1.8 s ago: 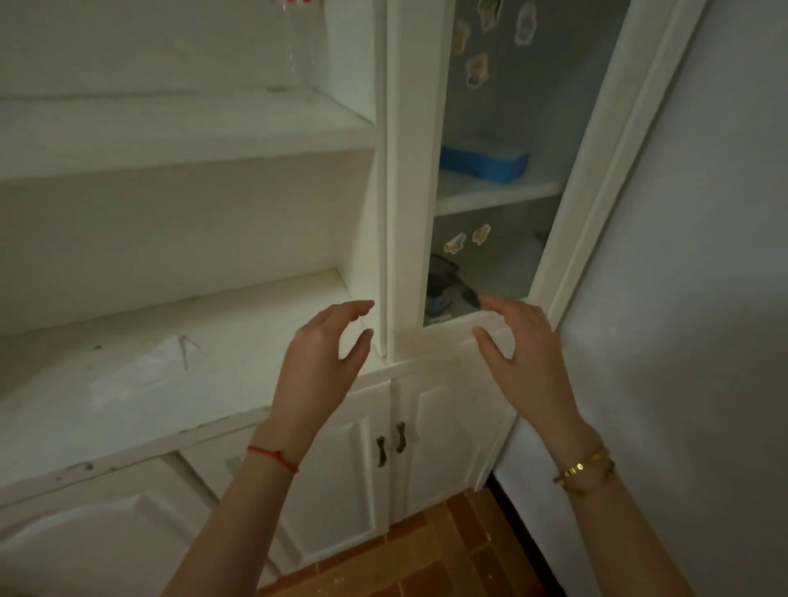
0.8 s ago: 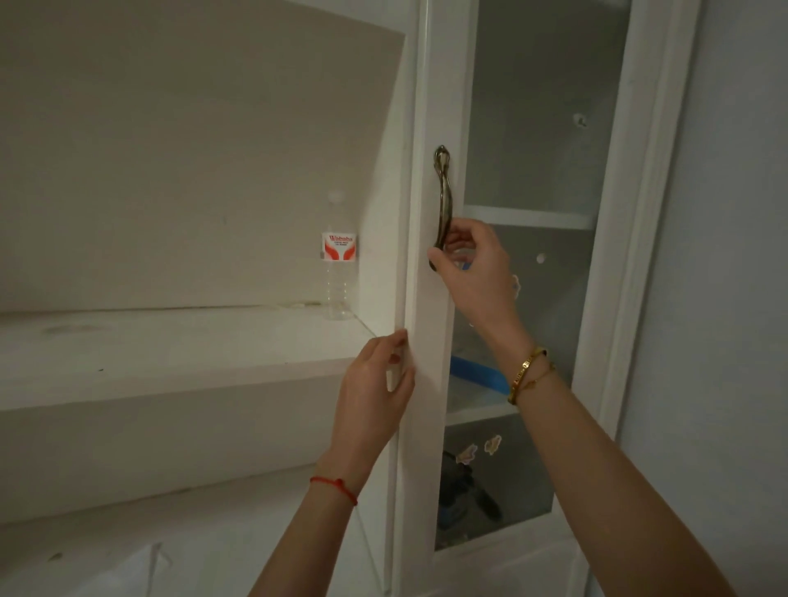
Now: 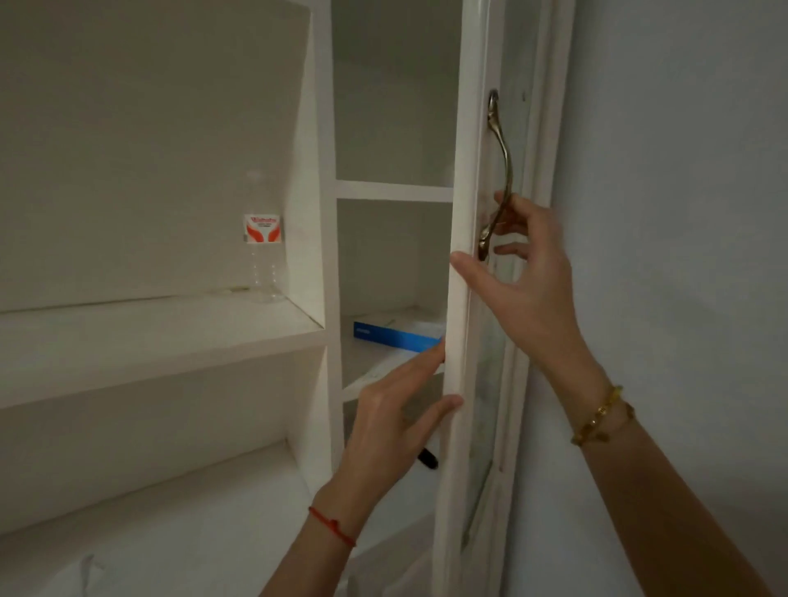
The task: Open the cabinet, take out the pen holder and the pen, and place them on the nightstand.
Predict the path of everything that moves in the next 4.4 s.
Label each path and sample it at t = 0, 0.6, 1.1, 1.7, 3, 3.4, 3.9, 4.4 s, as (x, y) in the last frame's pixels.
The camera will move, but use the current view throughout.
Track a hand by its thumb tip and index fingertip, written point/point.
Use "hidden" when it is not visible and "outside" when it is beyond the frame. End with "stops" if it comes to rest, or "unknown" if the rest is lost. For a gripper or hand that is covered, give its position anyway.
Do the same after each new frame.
white cabinet door with glass panel: (492, 289) (606, 280) (645, 262) (654, 262) (535, 389) stops
black and clear pens: (427, 458) (427, 458) (427, 458) (427, 458) (427, 458) (419, 441) (410, 442) (415, 447)
left hand: (460, 396)/(446, 339) (654, 436)/(632, 367) (776, 422)/(741, 363) outside/(770, 351) (401, 462)/(387, 440) (398, 457)/(368, 427) (396, 452)/(362, 433) (399, 459)/(366, 441)
right hand: (455, 252)/(497, 198) (678, 291)/(739, 214) outside outside (469, 433)/(465, 415) (424, 444)/(425, 430) (413, 448)/(413, 438) (426, 455)/(422, 447)

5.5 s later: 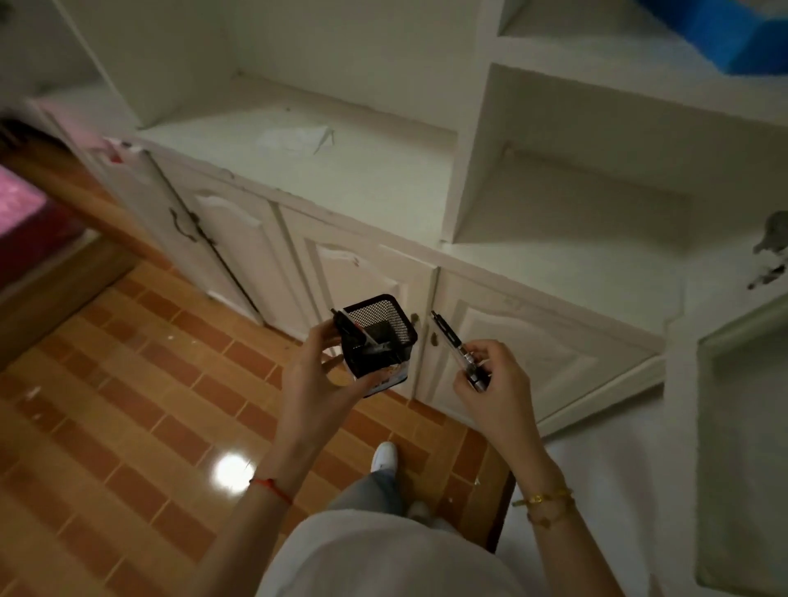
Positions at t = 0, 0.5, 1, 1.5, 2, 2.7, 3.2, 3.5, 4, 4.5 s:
black mesh pen holder: (374, 342) (177, 404) outside outside outside outside hidden hidden outside outside
black and clear pens: (461, 351) (284, 365) outside outside outside outside outside outside outside outside
left hand: (383, 373)/(346, 319) (198, 428)/(136, 393) outside outside outside outside unknown
right hand: (457, 376)/(461, 352) (291, 388)/(285, 366) outside outside outside outside outside outside outside outside

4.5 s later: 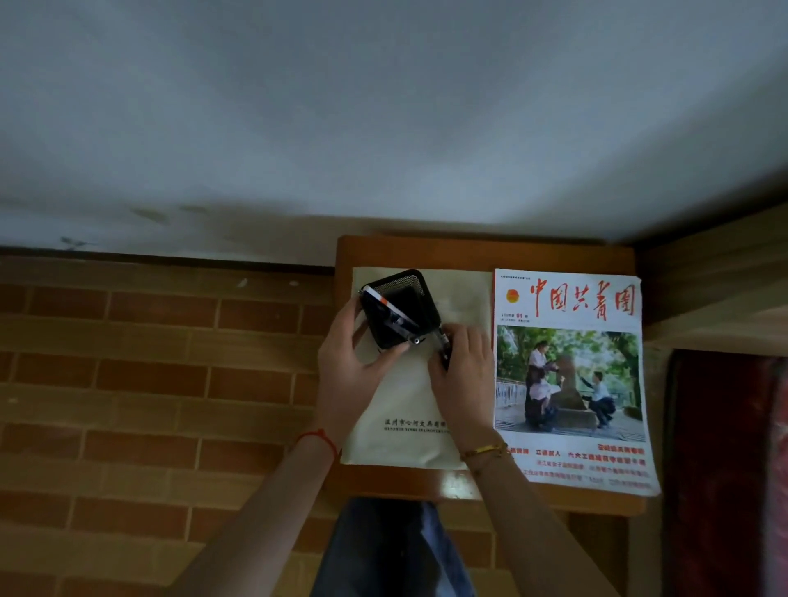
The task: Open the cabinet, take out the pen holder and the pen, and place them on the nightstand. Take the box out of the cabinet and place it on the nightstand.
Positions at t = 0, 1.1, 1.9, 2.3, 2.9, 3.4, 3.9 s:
black mesh pen holder: (400, 309) (397, 328) (397, 328) (397, 328) hidden hidden hidden
black and clear pens: (443, 345) (442, 373) (442, 373) (442, 373) hidden hidden hidden
left hand: (405, 344)/(365, 292) outside unknown
right hand: (441, 357)/(443, 333) outside unknown

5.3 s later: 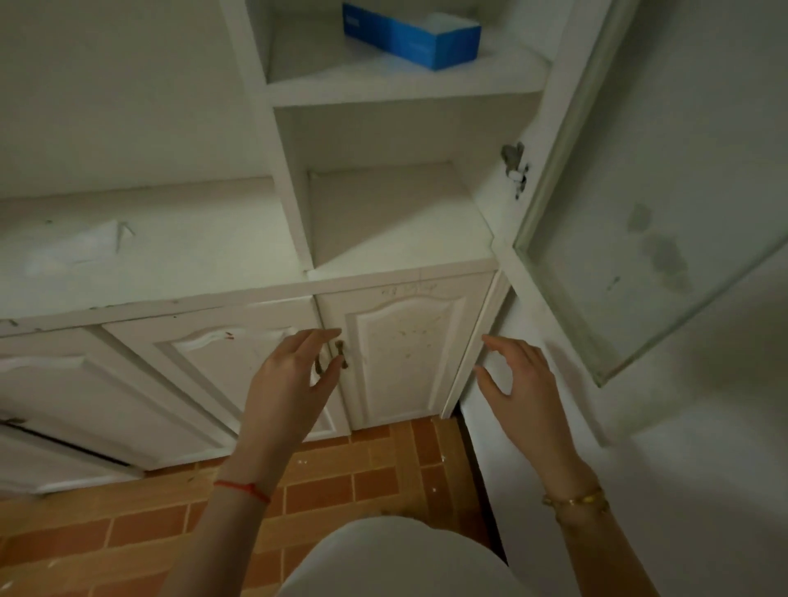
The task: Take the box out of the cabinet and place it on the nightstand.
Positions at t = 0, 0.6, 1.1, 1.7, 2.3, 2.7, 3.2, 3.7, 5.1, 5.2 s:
blue and white Anker box: (411, 33) (411, 33) (418, 29) (418, 36) (438, 56) (433, 75) (419, 193) (390, 308) (16, 579) outside
left hand: (339, 362)/(339, 334) (346, 27)/outside outside (352, 11)/(338, 9) (358, 40)/(355, 40) (359, 84)/(344, 61) (345, 203)/(336, 180) (328, 325)/(319, 305) outside outside
right hand: (477, 367)/(482, 338) (484, 73)/(493, 39) (458, 44)/(479, 14) (471, 51)/(494, 25) (519, 63)/(522, 40) (508, 101)/(518, 70) (487, 218)/(498, 186) (452, 323)/(458, 296) (112, 505)/(97, 469) (22, 571)/(1, 535)

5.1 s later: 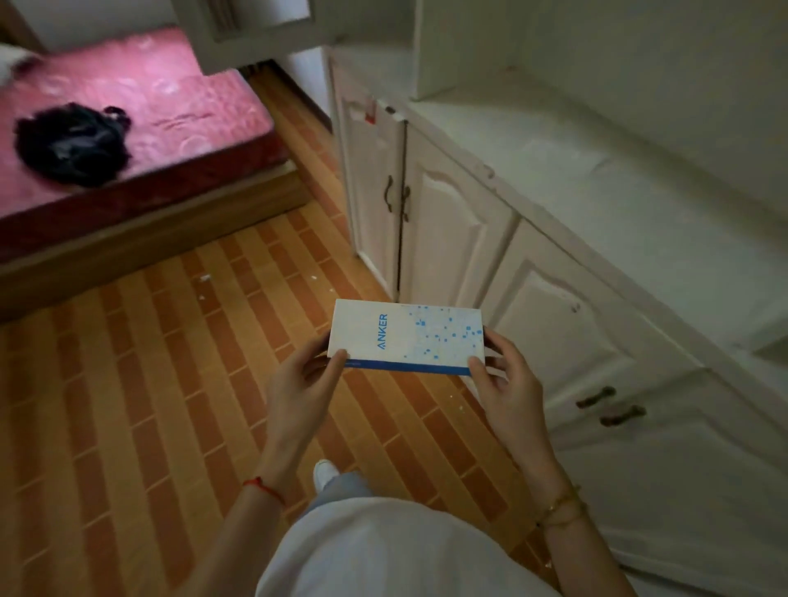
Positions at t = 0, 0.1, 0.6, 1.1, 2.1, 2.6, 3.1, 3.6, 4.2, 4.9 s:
blue and white Anker box: (406, 336) (347, 318) (115, 280) outside outside outside outside outside outside outside
left hand: (341, 353)/(332, 328) (283, 340)/(274, 318) (60, 322)/(43, 307) outside outside outside outside outside outside outside
right hand: (472, 360)/(483, 330) (413, 337)/(422, 308) (191, 274)/(191, 248) (34, 209)/(27, 190) outside outside outside outside outside outside

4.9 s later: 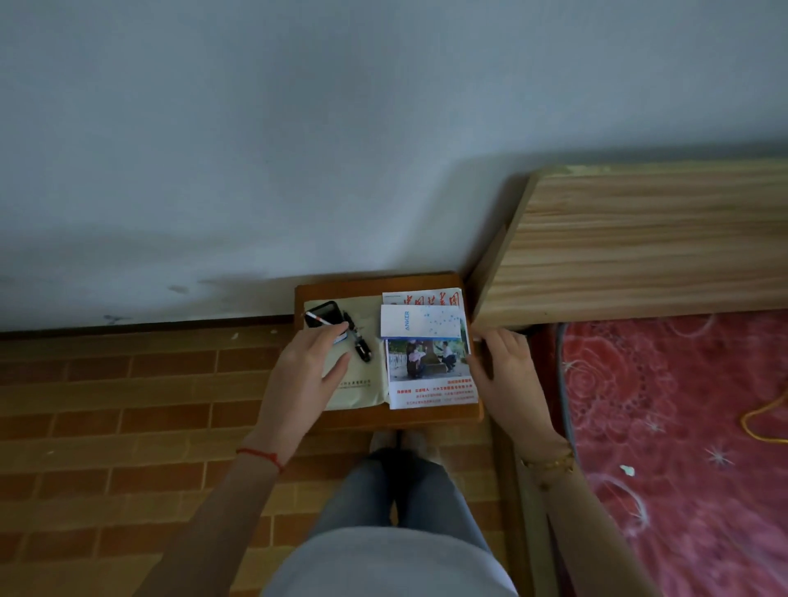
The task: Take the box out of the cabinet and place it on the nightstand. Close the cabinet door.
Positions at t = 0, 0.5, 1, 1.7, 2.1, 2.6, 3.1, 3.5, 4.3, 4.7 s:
left hand: (347, 358)/(344, 327) (293, 424)/(281, 384) (155, 547)/(127, 506) outside outside unknown
right hand: (471, 356)/(474, 331) (457, 396)/(458, 355) (336, 428)/(324, 387) outside outside outside unknown

